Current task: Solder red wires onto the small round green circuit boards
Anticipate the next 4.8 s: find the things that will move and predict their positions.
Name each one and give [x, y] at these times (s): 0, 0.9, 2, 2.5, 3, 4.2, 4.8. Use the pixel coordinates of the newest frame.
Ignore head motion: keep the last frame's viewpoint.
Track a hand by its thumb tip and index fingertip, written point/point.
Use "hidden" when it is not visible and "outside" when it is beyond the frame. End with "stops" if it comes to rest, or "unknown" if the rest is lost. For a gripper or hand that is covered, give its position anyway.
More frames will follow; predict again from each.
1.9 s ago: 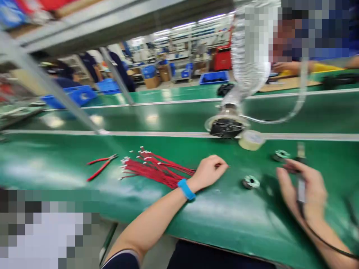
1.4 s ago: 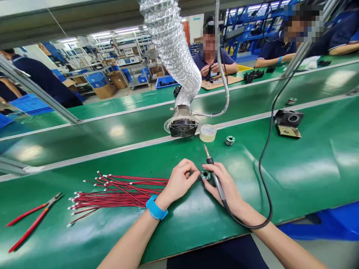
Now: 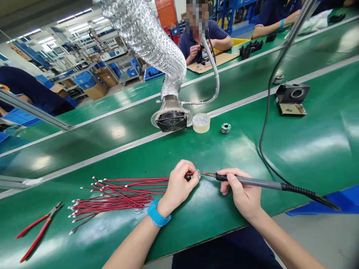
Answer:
gray soldering iron: [252, 182] [254, 184] [254, 182] [259, 184] [254, 184] [265, 186] [255, 131]
small round green circuit board: [197, 175] [198, 174] [199, 173] [200, 175] [202, 175] [205, 175] [202, 176]
red wire with white connector: [150, 179] [151, 178] [156, 177] [158, 176] [163, 174] [164, 174] [157, 178]
right hand: [228, 173]/[218, 174] [228, 175]/[217, 175] [228, 172]/[217, 174] [231, 173]/[221, 174] [227, 174]/[218, 176] [234, 172]/[224, 171] [244, 116]/[238, 112]

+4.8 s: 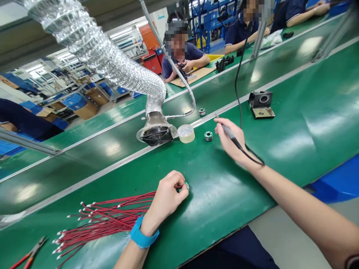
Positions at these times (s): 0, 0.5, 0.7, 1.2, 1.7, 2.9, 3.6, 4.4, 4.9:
gray soldering iron: [231, 137] [207, 115] [200, 116] [202, 114] [230, 134] [230, 172] [212, 189] [250, 190] [251, 193]
small round green circuit board: [186, 187] [179, 172] [181, 168] [183, 174] [156, 197] [114, 162] stops
small round green circuit board: [202, 112] [202, 112] [188, 112] [195, 107] [206, 138] [194, 182] [194, 186] stops
red wire with white connector: [140, 196] [146, 179] [148, 174] [145, 180] [92, 223] [94, 169] stops
red wire with white connector: hidden hidden hidden hidden hidden [109, 203] [144, 194] [148, 191] [149, 190]
left hand: [184, 185]/[183, 189] [184, 185]/[183, 189] [184, 185]/[184, 188] [184, 185]/[183, 189] [182, 187]/[175, 181] [144, 184]/[142, 188] [193, 183]/[196, 185] [195, 183]/[193, 188] [195, 184]/[194, 188]
right hand: [219, 125]/[214, 121] [198, 117]/[201, 106] [194, 118]/[194, 106] [198, 116]/[196, 109] [218, 131]/[220, 122] [214, 169]/[213, 157] [200, 187]/[192, 175] [224, 180]/[217, 177] [223, 185]/[215, 187]

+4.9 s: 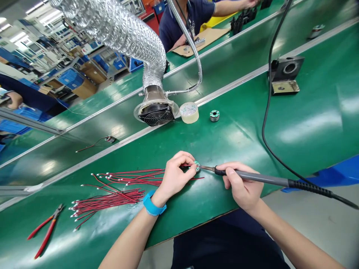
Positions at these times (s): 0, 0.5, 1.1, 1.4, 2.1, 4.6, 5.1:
gray soldering iron: [258, 177] [263, 179] [259, 178] [257, 177] [257, 177] [245, 63] [231, 82]
right hand: [226, 168]/[217, 169] [231, 167]/[221, 169] [225, 167]/[217, 168] [225, 167]/[216, 168] [225, 166]/[216, 168] [247, 68]/[245, 57] [235, 80]/[227, 73]

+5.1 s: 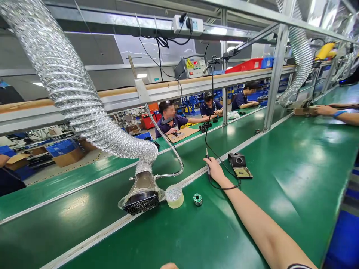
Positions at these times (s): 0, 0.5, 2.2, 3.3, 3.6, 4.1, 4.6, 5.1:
gray soldering iron: [208, 166] [210, 190] [211, 194] [205, 254] outside outside outside outside
right hand: [210, 165]/[204, 160] [209, 187]/[202, 181] [207, 193]/[202, 187] [193, 251]/[189, 234] outside/[173, 260] outside outside outside

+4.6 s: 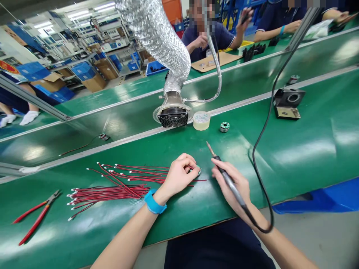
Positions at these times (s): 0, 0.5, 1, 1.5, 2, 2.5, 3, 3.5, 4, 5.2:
gray soldering iron: [231, 183] [253, 189] [254, 184] [257, 185] [252, 185] [257, 185] [253, 185] [257, 185] [257, 149] hidden
left hand: [199, 169]/[196, 173] [198, 170]/[196, 173] [198, 170]/[196, 173] [198, 170]/[195, 173] [198, 170]/[196, 174] [198, 169]/[195, 174] [198, 169]/[195, 174] [197, 169]/[195, 174] [197, 167]/[193, 172] [145, 132]/[142, 131]
right hand: [215, 171]/[211, 161] [226, 175]/[218, 176] [227, 172]/[218, 174] [231, 172]/[221, 174] [225, 172]/[217, 173] [230, 171]/[221, 172] [224, 172]/[216, 174] [229, 171]/[221, 172] [238, 131]/[231, 128] unknown

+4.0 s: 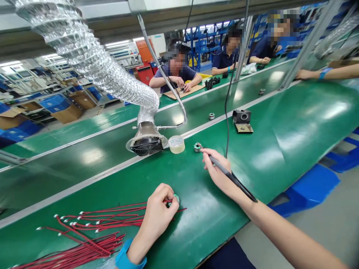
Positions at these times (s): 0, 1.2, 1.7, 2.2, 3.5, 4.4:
gray soldering iron: [223, 169] hidden [211, 131] hidden [189, 200] [221, 205]
small round green circuit board: [175, 200] hidden [60, 193] stops
small round green circuit board: [211, 116] hidden [207, 128] hidden [162, 210] [169, 202]
red wire with white connector: [121, 207] hidden [89, 185] stops
red wire with white connector: hidden hidden hidden [94, 220] [126, 204] [131, 198]
left hand: [175, 198]/[171, 205] [120, 166]/[117, 165] [127, 169]/[128, 169] [145, 195]/[145, 198] [174, 195]/[173, 201] [175, 194]/[174, 199]

